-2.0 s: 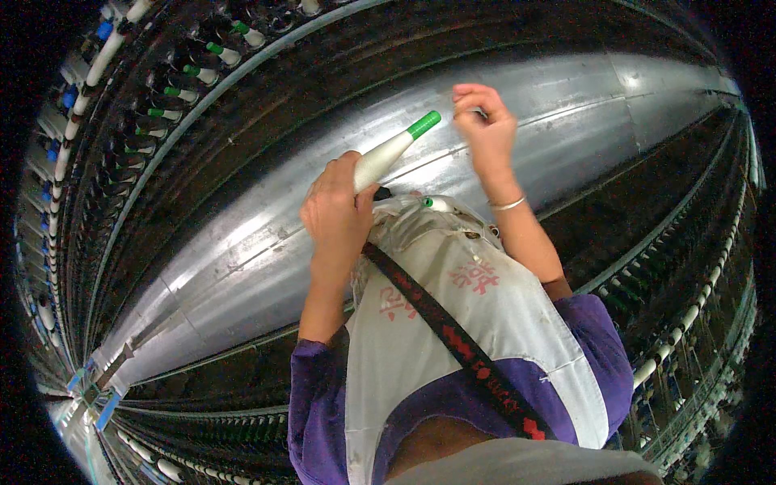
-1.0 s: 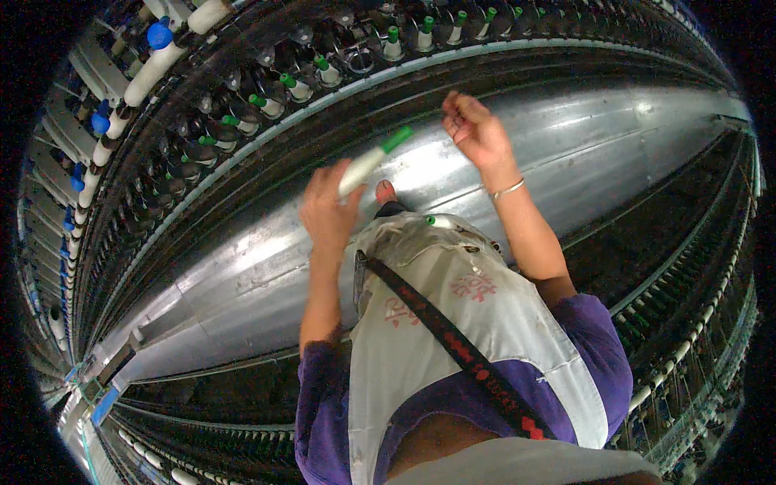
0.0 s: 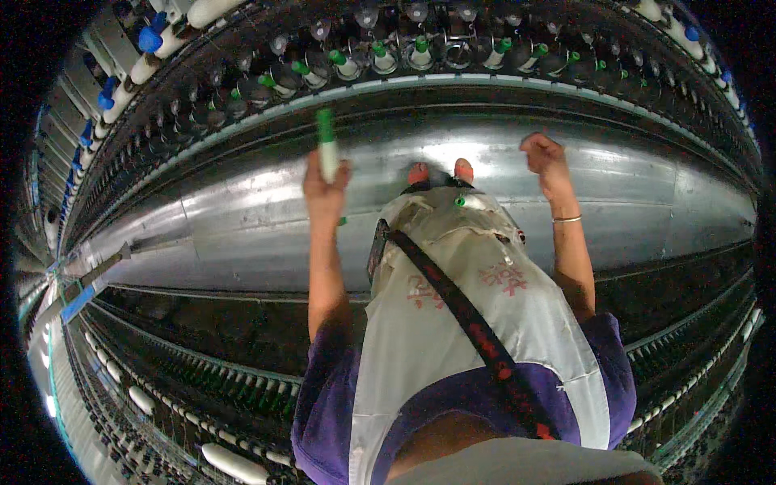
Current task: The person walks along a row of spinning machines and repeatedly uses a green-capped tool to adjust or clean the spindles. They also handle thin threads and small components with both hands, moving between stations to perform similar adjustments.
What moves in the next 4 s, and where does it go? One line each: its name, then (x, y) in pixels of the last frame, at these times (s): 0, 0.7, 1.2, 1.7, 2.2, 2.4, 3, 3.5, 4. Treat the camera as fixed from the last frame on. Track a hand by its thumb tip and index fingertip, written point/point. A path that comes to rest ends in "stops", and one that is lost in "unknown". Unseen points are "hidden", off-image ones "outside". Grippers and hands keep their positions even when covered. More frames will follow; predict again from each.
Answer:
green yarn bobbin: (329, 158) (414, 171) (411, 125) (404, 115) (378, 116) (374, 145) (272, 137) (335, 118) (433, 34)
left hand: (341, 165)/(330, 151) (423, 183)/(417, 156) (415, 127)/(415, 126) (410, 116)/(410, 126) (387, 120)/(376, 121) (382, 152)/(371, 126) (266, 121)/(268, 125) (333, 111)/(330, 104) (443, 33)/(435, 23)
right hand: (524, 141)/(522, 142) (590, 136)/(582, 120) (457, 181)/(456, 178) (429, 186)/(435, 182) (502, 142)/(504, 143) (575, 92)/(573, 89) (451, 75)/(444, 44) (504, 83)/(501, 71) (520, 107)/(522, 111)

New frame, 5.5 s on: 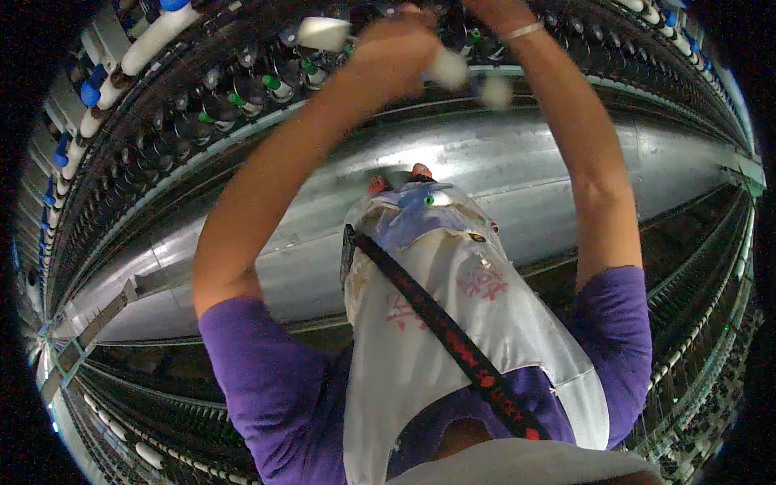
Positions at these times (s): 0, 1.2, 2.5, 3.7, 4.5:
green yarn bobbin: hidden (423, 49) (450, 130) (426, 127) (267, 168)
white segmented clearer roller: (400, 55) (121, 26) stops
left hand: (411, 68)/(421, 60) (191, 38)/(138, 42) (446, 168)/(437, 114) (419, 154)/(398, 130) (280, 179)/(257, 163)
right hand: outside (442, 135)/(446, 135) (507, 62)/(474, 64) (535, 94)/(538, 85) (484, 126)/(482, 126)

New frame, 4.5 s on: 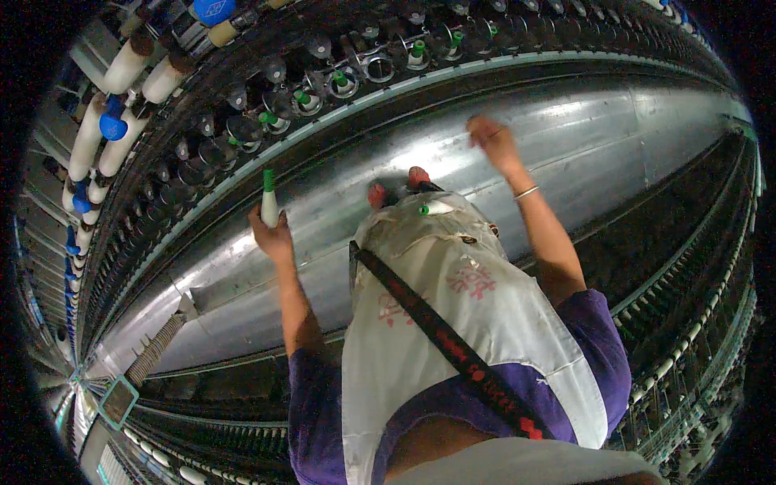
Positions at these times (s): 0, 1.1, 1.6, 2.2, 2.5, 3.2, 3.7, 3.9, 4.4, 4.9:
green yarn bobbin: (269, 204) (375, 106) (391, 57) (432, 152) (443, 157) (400, 168) (350, 203) (330, 161) (391, 64) (398, 49)
left hand: (284, 211)/(259, 201) (382, 118)/(371, 104) (405, 58)/(389, 44) unknown
right hand: (469, 129)/(467, 129) (473, 109)/(469, 103) (462, 131)/(462, 130) (430, 167)/(435, 151) (437, 170)/(448, 155) (394, 183)/(410, 165) (450, 134)/(448, 120) (481, 124)/(480, 124) (469, 156)/(467, 158) (486, 98)/(484, 106)

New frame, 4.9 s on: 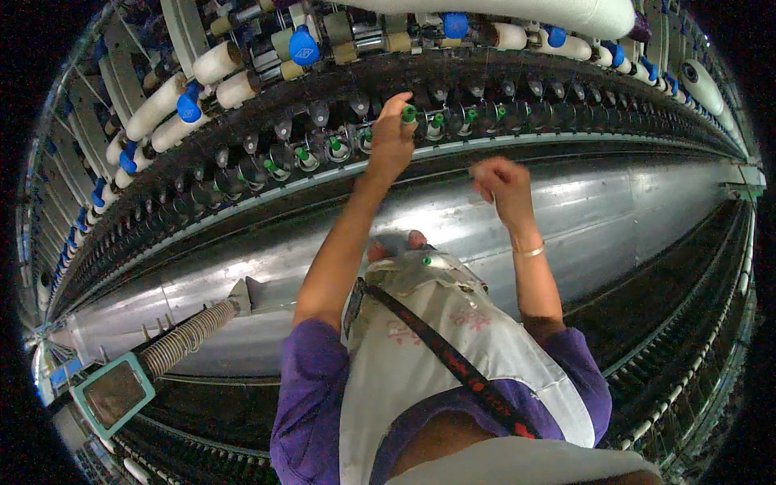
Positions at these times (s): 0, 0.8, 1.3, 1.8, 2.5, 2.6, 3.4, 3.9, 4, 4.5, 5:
green yarn bobbin: (409, 118) (397, 132) (397, 132) (397, 132) (397, 132) (397, 132) (397, 132) hidden hidden hidden hidden
white segmented clearer roller: (156, 107) (156, 107) (156, 107) (156, 107) (156, 96) (156, 95) (341, 54) (353, 39) (353, 39) (353, 39) hidden
left hand: (419, 117)/(412, 98) (399, 214)/(407, 187) (433, 153)/(444, 134) (428, 84)/(411, 58) (174, 99)/(159, 67) (168, 97)/(161, 64) (375, 45)/(385, 20) (400, 98)/(401, 59) (382, 162)/(379, 119) (323, 382)/(292, 380) (323, 402)/(310, 399)
right hand: (474, 169)/(473, 176) (422, 129)/(422, 128) (466, 74)/(487, 83) (409, 31)/(412, 26) (424, 203)/(422, 203) (424, 215)/(420, 213) (404, 254)/(396, 244) (402, 275)/(387, 266) (400, 276)/(385, 272) (386, 294)/(378, 294) outside

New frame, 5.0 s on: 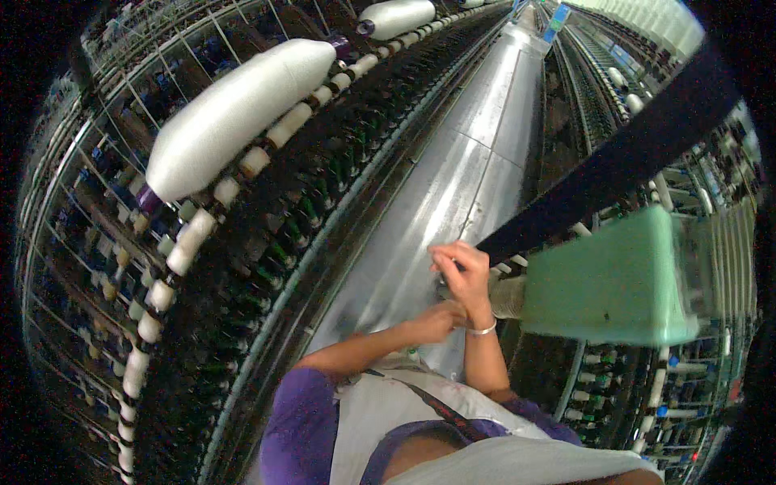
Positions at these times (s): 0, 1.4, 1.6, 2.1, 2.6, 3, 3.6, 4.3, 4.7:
large white roving bobbin: (240, 115) (193, 133) (157, 153) (163, 193) (150, 224) stops
green yarn bobbin: hidden hidden hidden (325, 160) (289, 232) (276, 205) (326, 194) (322, 229) (350, 242)
left hand: (455, 327)/(469, 321) (221, 142)/(217, 70) (179, 179)/(156, 112) (226, 192)/(174, 171) (294, 239)/(276, 244) (255, 222)/(248, 227) (256, 243)/(267, 242) (276, 278)/(273, 272) (349, 256)/(340, 250)
right hand: (441, 255)/(437, 249) (283, 53)/(272, 38) (227, 77)/(215, 59) (314, 105)/(311, 76) (383, 208)/(377, 205) (369, 223)/(363, 222) (353, 221)/(338, 218) (354, 190)/(347, 194) (338, 164)/(339, 164)

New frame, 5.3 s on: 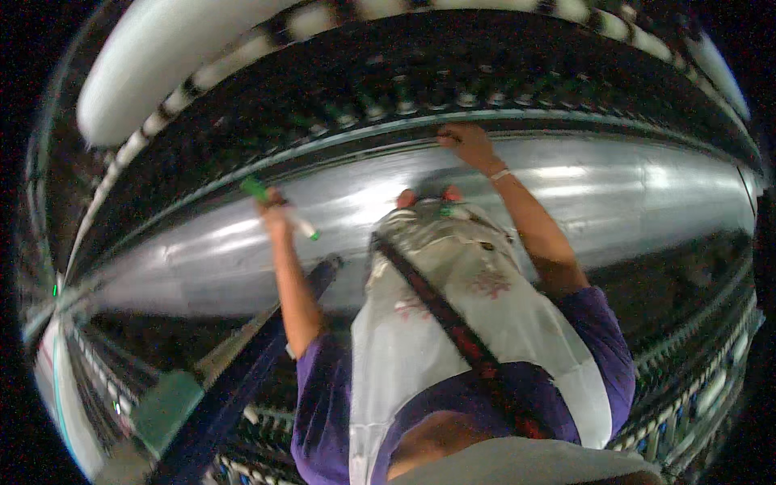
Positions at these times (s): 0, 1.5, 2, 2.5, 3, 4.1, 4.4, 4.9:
green yarn bobbin: (281, 210) (294, 201) (292, 187) (349, 158) (436, 79) hidden hidden hidden
white segmented clearer roller: outside outside outside outside outside (454, 16) (531, 191) (424, 79)
left hand: (273, 190)/(273, 193) (284, 190)/(287, 191) (293, 184)/(289, 181) (349, 156)/(346, 150) (444, 83)/(438, 67) outside (546, 194)/(554, 184) (444, 94)/(449, 64)
right hand: (441, 149)/(441, 144) (461, 164)/(457, 153) (451, 124)/(443, 105) (482, 127)/(478, 121) (487, 150)/(485, 152) (447, 109)/(437, 110) (455, 29)/(463, 28) outside

